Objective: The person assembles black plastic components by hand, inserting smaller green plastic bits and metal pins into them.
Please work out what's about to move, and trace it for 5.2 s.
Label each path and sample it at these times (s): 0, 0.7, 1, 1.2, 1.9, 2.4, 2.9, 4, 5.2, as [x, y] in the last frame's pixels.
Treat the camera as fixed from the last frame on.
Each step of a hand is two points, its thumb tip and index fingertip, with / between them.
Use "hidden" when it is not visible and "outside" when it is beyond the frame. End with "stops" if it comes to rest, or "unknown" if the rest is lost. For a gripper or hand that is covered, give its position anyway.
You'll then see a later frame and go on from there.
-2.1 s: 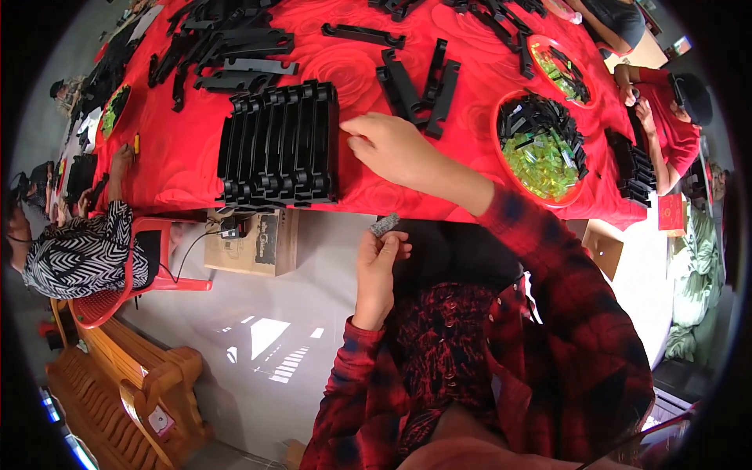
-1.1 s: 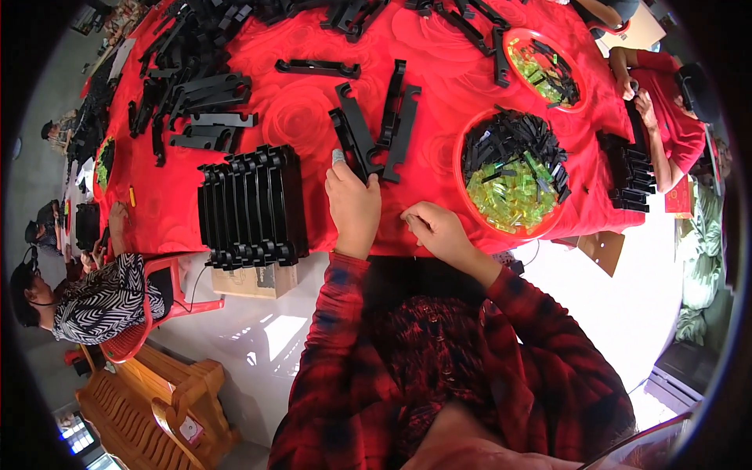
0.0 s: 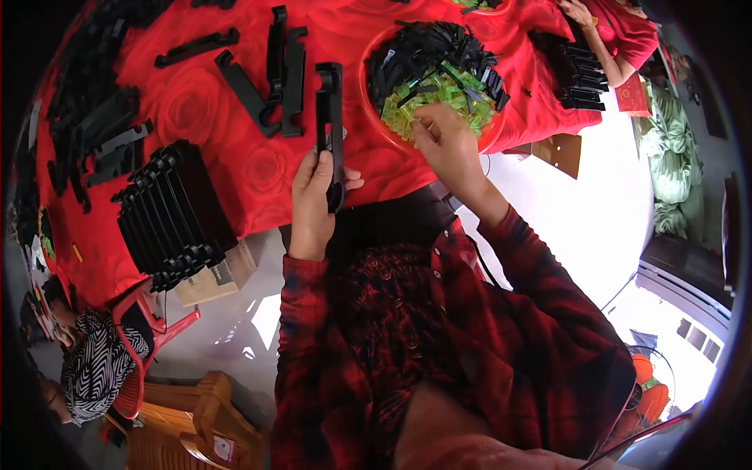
small green plastic vial: hidden [424, 91] [363, 111] [342, 128] [343, 139] [345, 138] [345, 136] hidden hidden
left hand: [320, 153]/[340, 153] [322, 150]/[347, 146] [330, 149]/[351, 139] [331, 150]/[349, 136] [333, 152]/[351, 140] [335, 154]/[350, 140] [334, 155]/[351, 139] [337, 157]/[345, 139] [333, 164]/[336, 137]
right hand: [408, 136]/[412, 126] [416, 120]/[426, 113] [381, 114]/[380, 103] [358, 121]/[351, 112] [348, 128]/[348, 123] [348, 129]/[350, 124] [364, 117]/[359, 109] [348, 135]/[347, 123] [336, 142]/[348, 131]

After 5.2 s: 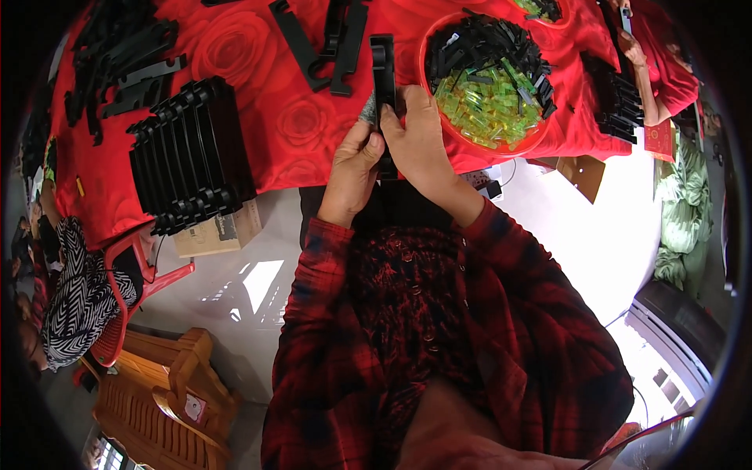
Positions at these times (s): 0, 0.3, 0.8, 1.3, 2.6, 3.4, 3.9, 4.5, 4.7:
long black plastic frame: [385, 106] [380, 107] [384, 107] [376, 109] [390, 104] [372, 117] [362, 110] [351, 111] [350, 111]
small green plastic vial: hidden hidden hidden hidden [379, 116] [371, 116] [362, 110] hidden hidden
left hand: [376, 132]/[381, 106] [376, 128]/[378, 101] [378, 134]/[379, 104] [367, 126]/[375, 103] [392, 136]/[365, 116] [358, 122]/[377, 113] [353, 123]/[365, 108] [342, 123]/[352, 105] [351, 127]/[353, 104]
right hand: [382, 110]/[395, 102] [382, 113]/[393, 100] [387, 119]/[394, 108] [386, 119]/[389, 100] [394, 111]/[404, 126] [392, 124]/[388, 96] [378, 143]/[371, 117] [364, 146]/[356, 120] [360, 144]/[353, 118]

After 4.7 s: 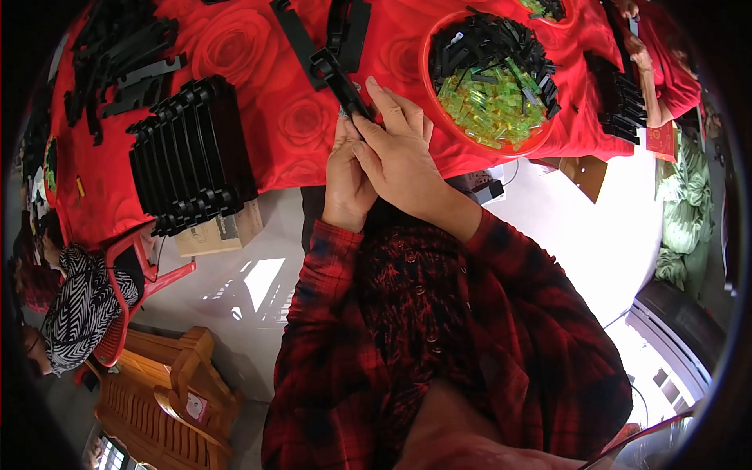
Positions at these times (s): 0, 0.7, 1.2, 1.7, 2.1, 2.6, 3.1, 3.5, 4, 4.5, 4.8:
long black plastic frame: [354, 110] [368, 114] [368, 120] [372, 118] [373, 118] [374, 117] [374, 118] [374, 119] [377, 118] stops
small black plastic insert: hidden hidden hidden hidden hidden hidden [465, 74] [435, 75] [388, 102] [377, 118] [376, 119]
left hand: [354, 126]/[356, 103] [363, 130]/[368, 111] [353, 121]/[371, 107] [358, 119]/[377, 108] [358, 119]/[377, 106] [357, 118]/[380, 104] [361, 120]/[380, 104] [358, 117]/[381, 103] [360, 117]/[384, 106] [364, 121]/[384, 115] [364, 120]/[383, 113]
right hand: [364, 144]/[357, 117] [373, 142]/[370, 134] [452, 88]/[447, 74] [456, 61]/[463, 48] [466, 67]/[462, 54] [471, 68]/[464, 58] [470, 55]/[461, 44] [444, 68]/[432, 58] [399, 88]/[390, 85] [379, 108]/[379, 103] [376, 111]/[378, 108]

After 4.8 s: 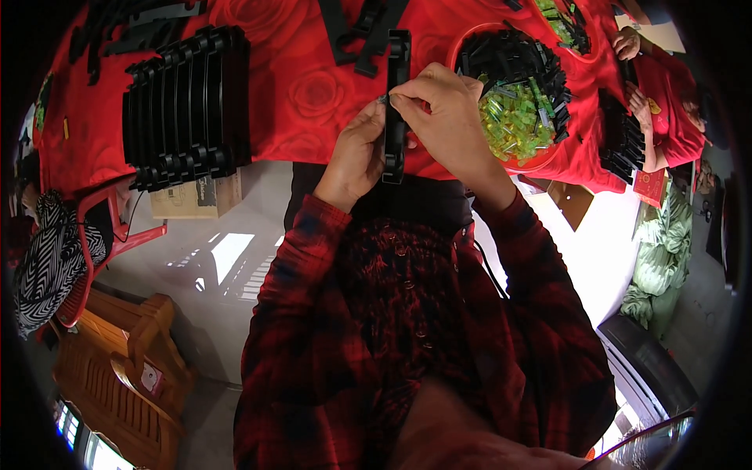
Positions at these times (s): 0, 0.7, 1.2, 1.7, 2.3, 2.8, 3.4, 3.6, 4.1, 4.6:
long black plastic frame: [396, 107] [401, 110] [411, 106] [415, 109] [411, 117] [411, 116] [415, 119] [415, 122] [417, 129] [417, 131]
small black plastic insert: [395, 107] [399, 110] hidden hidden [409, 119] [409, 120] [414, 120] [413, 125] hidden hidden
left hand: [379, 106]/[399, 103] [381, 102]/[406, 105] [409, 120]/[417, 119] [412, 125]/[417, 124] [406, 131]/[418, 132] [402, 130]/[414, 133] [405, 130]/[407, 138] [407, 135]/[402, 137] [411, 140]/[401, 140] [413, 140]/[407, 142]
right hand: [397, 98]/[399, 96] [403, 96]/[405, 94] [414, 104]/[415, 105] [422, 114]/[421, 114] [449, 107]/[445, 93] [447, 112]/[447, 92] [449, 116]/[448, 95] [441, 133]/[430, 117] [432, 141]/[420, 126] [427, 146]/[419, 130]

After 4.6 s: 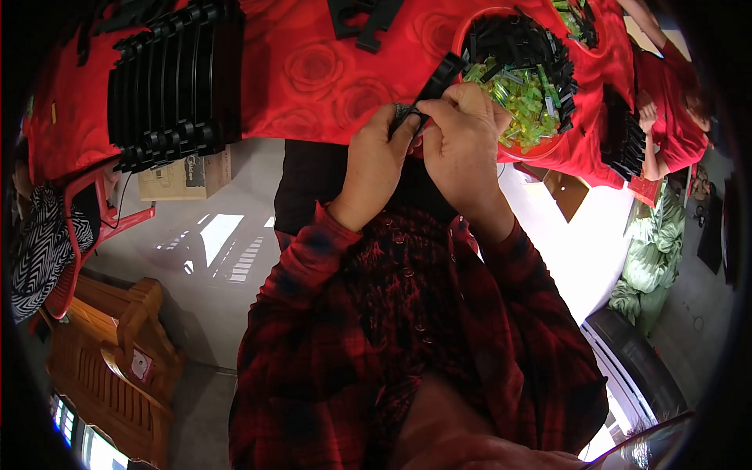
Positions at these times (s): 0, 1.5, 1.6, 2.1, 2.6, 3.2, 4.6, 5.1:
long black plastic frame: [419, 110] [436, 130] [438, 135] [435, 159] [436, 177] [403, 185] [373, 174] [397, 196]
small black plastic insert: hidden [434, 131] [437, 136] [434, 158] [433, 178] [403, 184] hidden hidden
left hand: [415, 119]/[408, 121] [420, 152]/[428, 133] [412, 176]/[432, 130] [422, 181]/[432, 164] [421, 190]/[424, 187] [370, 189]/[365, 181] [373, 195]/[377, 188] [392, 202]/[390, 206]
right hand: [431, 125]/[423, 109] [458, 77]/[467, 49] [463, 78]/[470, 50] [449, 107]/[469, 68] [452, 147]/[479, 112] [441, 197]/[442, 169] [427, 199]/[426, 178] [445, 164]/[402, 127]

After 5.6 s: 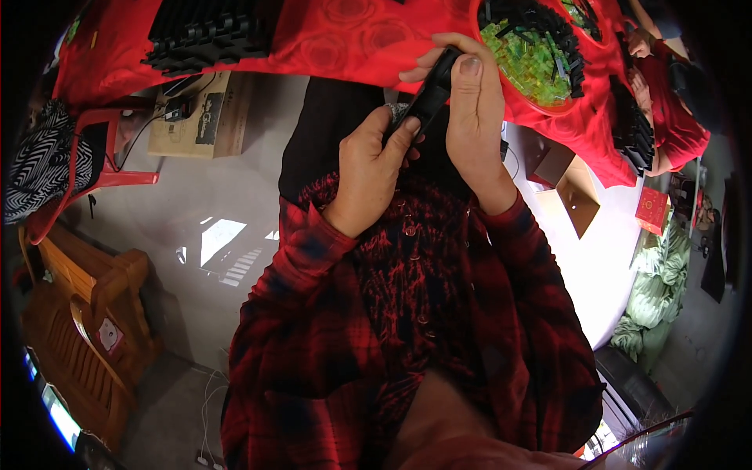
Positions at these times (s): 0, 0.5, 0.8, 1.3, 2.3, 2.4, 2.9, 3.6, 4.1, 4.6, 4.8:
long black plastic frame: [422, 106] [425, 108] [423, 110] [426, 101] [390, 46] [399, 40] [411, 33] [407, 44] [416, 34] stops
small green plastic vial: hidden hidden hidden hidden hidden hidden hidden [485, 21] [430, 21] [429, 26] [427, 28]
left hand: [416, 120]/[412, 133] [417, 117]/[411, 129] [416, 118]/[414, 132] [413, 123]/[418, 114] [381, 65]/[378, 65] [383, 56]/[376, 52] [394, 50]/[390, 38] [392, 74]/[365, 47] [400, 52]/[385, 42] [407, 49]/[384, 41] [407, 50]/[384, 43]
right hand: [472, 58]/[439, 39] [470, 60]/[444, 43] [459, 66]/[438, 50] [480, 49]/[446, 39] [510, 40]/[513, 32] [542, 54]/[548, 47] [545, 62]/[545, 53] [493, 19]/[491, 7] [435, 24]/[432, 12] [435, 28]/[431, 17] [434, 30]/[429, 20]

